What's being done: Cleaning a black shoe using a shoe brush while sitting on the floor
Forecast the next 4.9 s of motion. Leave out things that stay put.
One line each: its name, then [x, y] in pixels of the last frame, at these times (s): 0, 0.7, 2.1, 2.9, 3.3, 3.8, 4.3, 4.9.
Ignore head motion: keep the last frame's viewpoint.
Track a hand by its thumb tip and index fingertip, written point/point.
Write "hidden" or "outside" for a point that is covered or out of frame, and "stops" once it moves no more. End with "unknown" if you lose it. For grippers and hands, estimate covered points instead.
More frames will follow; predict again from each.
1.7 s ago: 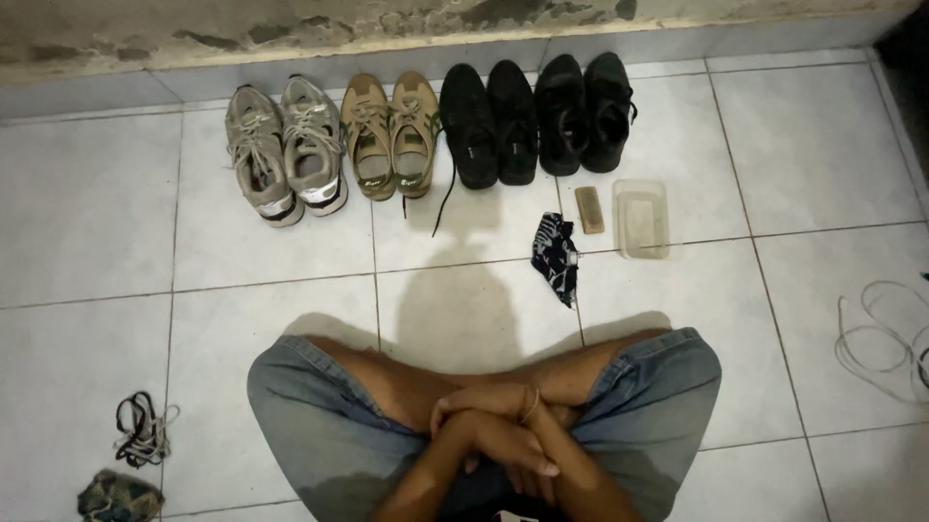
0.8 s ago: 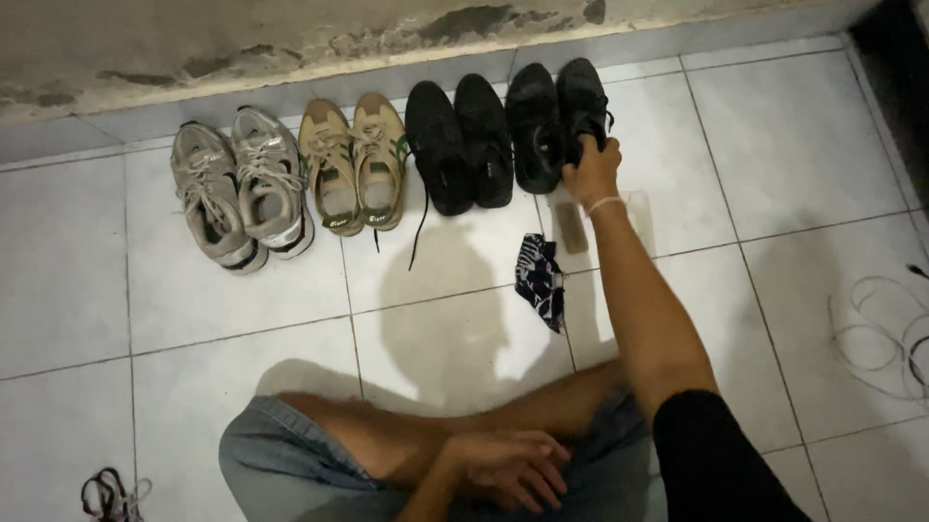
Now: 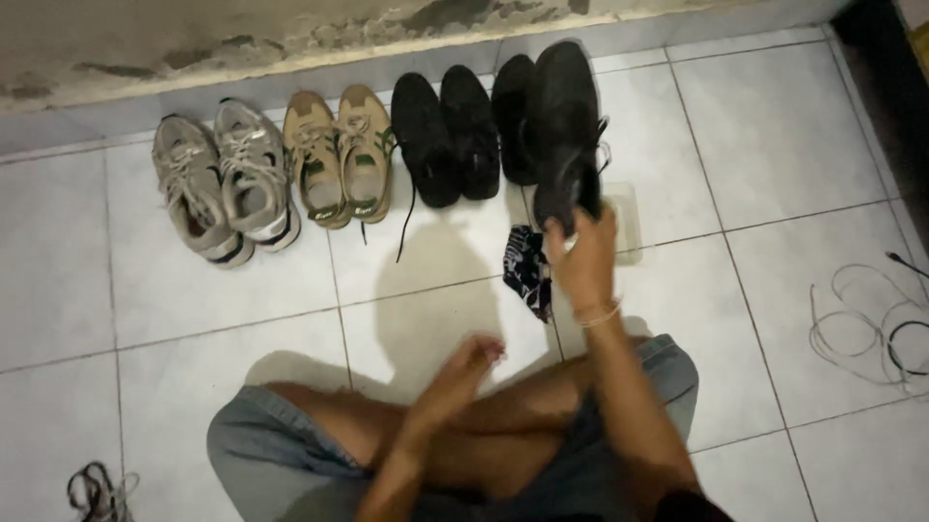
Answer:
black lace-up shoe: [566, 138] [417, 284] [413, 282] [410, 292] [405, 292] [405, 290] [410, 296] [405, 302]
left hand: [491, 354]/[500, 346] [426, 301]/[414, 273] [311, 255]/[293, 259] [361, 267]/[371, 276] [434, 283]/[435, 274] [288, 285]/[286, 298] [443, 291]/[420, 264] [394, 274]/[408, 273]
right hand: [547, 225]/[558, 215] [458, 273]/[466, 259] [460, 317]/[444, 288] [442, 293]/[435, 274] [441, 284]/[445, 277] [426, 280]/[426, 272] [512, 247]/[511, 246] [434, 292]/[427, 277]

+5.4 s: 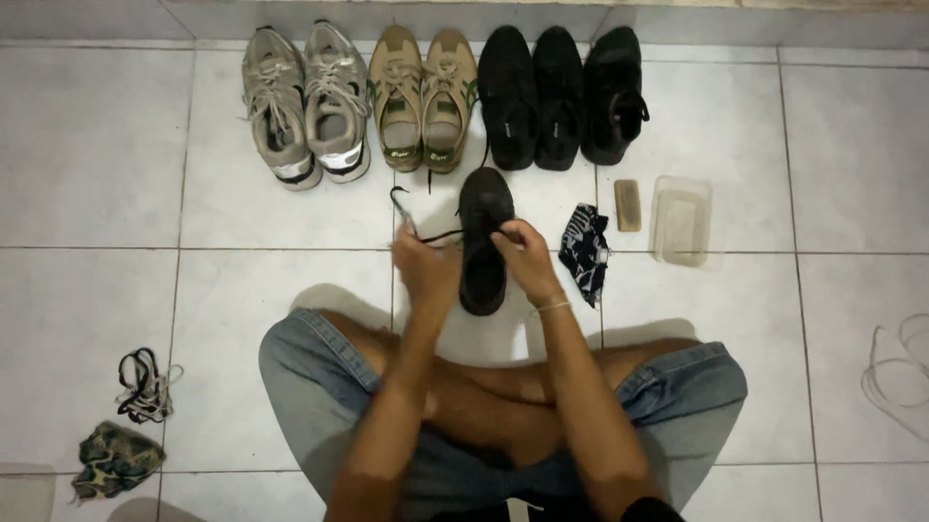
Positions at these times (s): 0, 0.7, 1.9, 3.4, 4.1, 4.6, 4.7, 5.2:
black lace-up shoe: [485, 239] [488, 231] [492, 235] [533, 173] [551, 177] [545, 202] [550, 203] [545, 195]
left hand: [457, 241]/[418, 222] [470, 250]/[469, 229] [468, 245]/[468, 222] [485, 201]/[502, 175] [496, 215]/[509, 196] [498, 225]/[510, 215] stops
right hand: [497, 235]/[498, 232] [499, 256]/[505, 220] [492, 251]/[494, 247] [549, 230]/[559, 215] [536, 216]/[534, 220] [558, 205]/[557, 206] [568, 198]/[565, 195] [556, 221]/[556, 207]

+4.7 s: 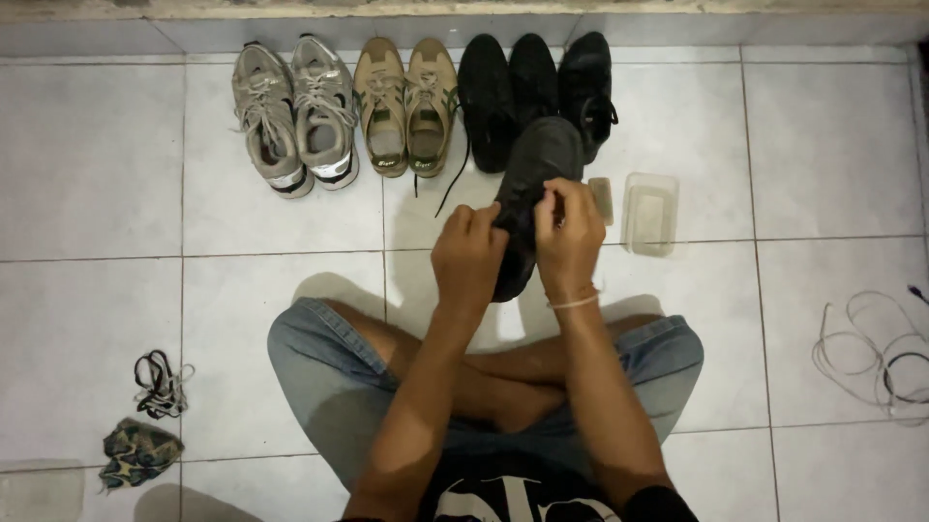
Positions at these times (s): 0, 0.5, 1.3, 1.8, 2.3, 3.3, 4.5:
black lace-up shoe: [533, 199] [528, 191] [532, 173] [510, 186] [499, 189] [510, 183] [512, 177]
left hand: [485, 220]/[493, 210] [481, 221]/[489, 209] [492, 207]/[501, 195] [475, 212]/[478, 203] [458, 216]/[463, 200] [477, 217]/[484, 201] [474, 212]/[475, 192]
right hand: [549, 193]/[546, 190] [539, 216]/[539, 203] [533, 196]/[551, 199] [598, 157]/[610, 145] [627, 144]/[622, 152] [505, 207]/[506, 198] [494, 229]/[513, 213]

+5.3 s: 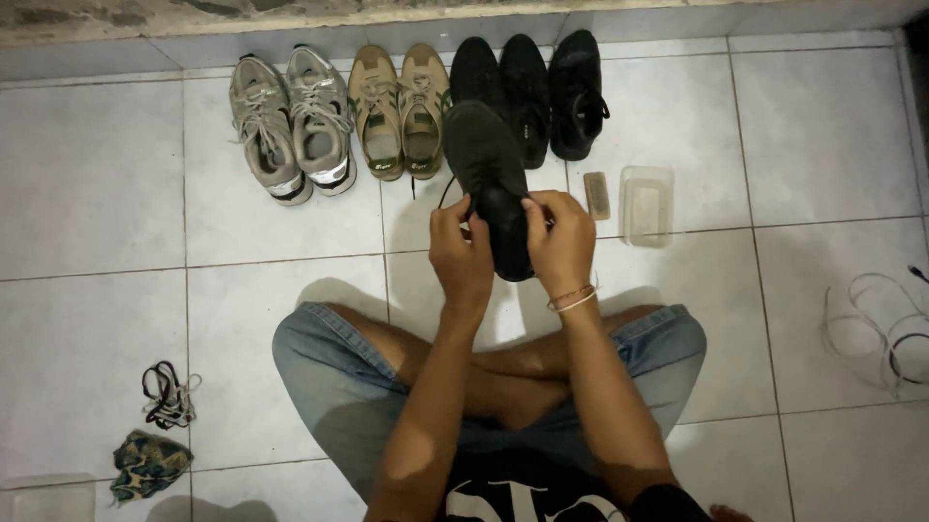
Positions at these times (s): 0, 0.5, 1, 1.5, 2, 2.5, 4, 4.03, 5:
black lace-up shoe: [491, 186] [496, 170] [501, 175] [499, 179] [508, 190] [502, 195] [506, 216] [507, 213] [509, 193]
left hand: [474, 215]/[473, 199] [487, 204]/[489, 188] [515, 197]/[499, 184] [514, 195]/[513, 192] [490, 186]/[498, 195] [505, 204]/[509, 205] [412, 173]/[391, 169] [412, 181]/[379, 179] [469, 219]/[464, 203]
right hand: [528, 201]/[530, 201] [517, 198]/[520, 183] [534, 193]/[535, 176] [522, 216]/[528, 193] [510, 240]/[527, 216] [516, 246]/[523, 223] [533, 239]/[538, 221] [534, 238]/[539, 215] [516, 203]/[515, 204]

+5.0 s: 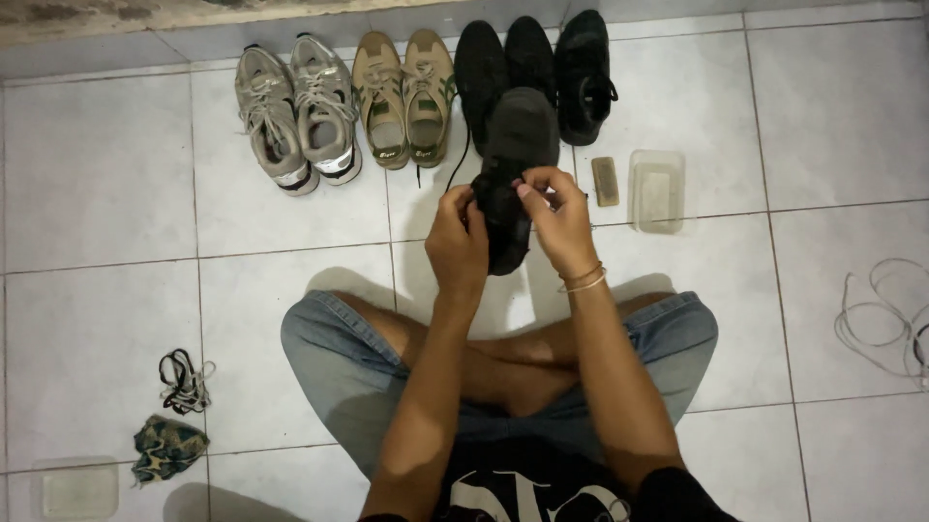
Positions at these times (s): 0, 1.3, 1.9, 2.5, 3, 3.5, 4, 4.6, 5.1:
black lace-up shoe: [512, 177] [485, 182] [493, 191] [495, 187] [495, 188] [510, 197] [498, 192] [496, 180] [500, 178]
left hand: [472, 205]/[467, 188] [451, 206]/[442, 188] [463, 212]/[455, 191] [465, 208]/[460, 188] [459, 211]/[452, 187] [464, 213]/[465, 187] [462, 209]/[459, 187] [457, 200]/[457, 178] [467, 204]/[470, 187]
right hand: [520, 187]/[519, 188] [615, 186]/[653, 164] [485, 182]/[485, 182] [484, 203]/[483, 194] [527, 199]/[517, 186] [546, 202]/[546, 211] [561, 187]/[551, 196] [597, 218]/[588, 226] [493, 187]/[497, 181]

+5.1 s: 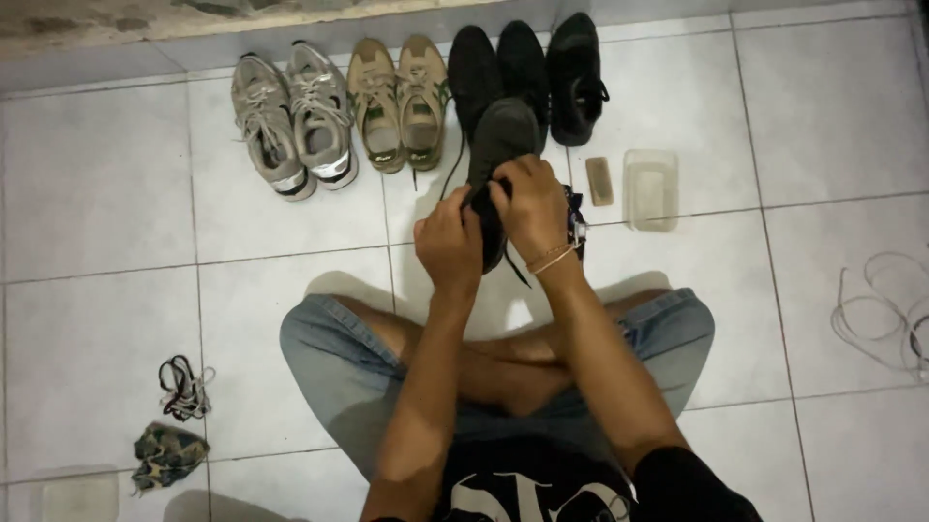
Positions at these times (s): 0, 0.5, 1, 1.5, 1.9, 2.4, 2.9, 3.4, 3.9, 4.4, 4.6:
black lace-up shoe: [499, 177] [503, 189] [501, 200] [483, 189] [500, 191] [519, 197] [519, 207] [499, 204] [489, 246] stops
left hand: [466, 203]/[470, 186] [449, 201]/[461, 193] [455, 214]/[461, 198] [444, 214]/[447, 200] [464, 214]/[471, 202] [469, 215]/[479, 209] [476, 216]/[487, 212] [462, 221]/[463, 208] [465, 251]/[467, 243] stops
right hand: [492, 186]/[497, 181] [532, 176]/[523, 185] [591, 158]/[615, 159] [629, 126]/[619, 137] [502, 201]/[501, 189] [516, 206]/[521, 208] [522, 213]/[532, 209] [497, 211]/[499, 209] [489, 246]/[497, 236] [524, 218]/[526, 210] [483, 244]/[484, 237]

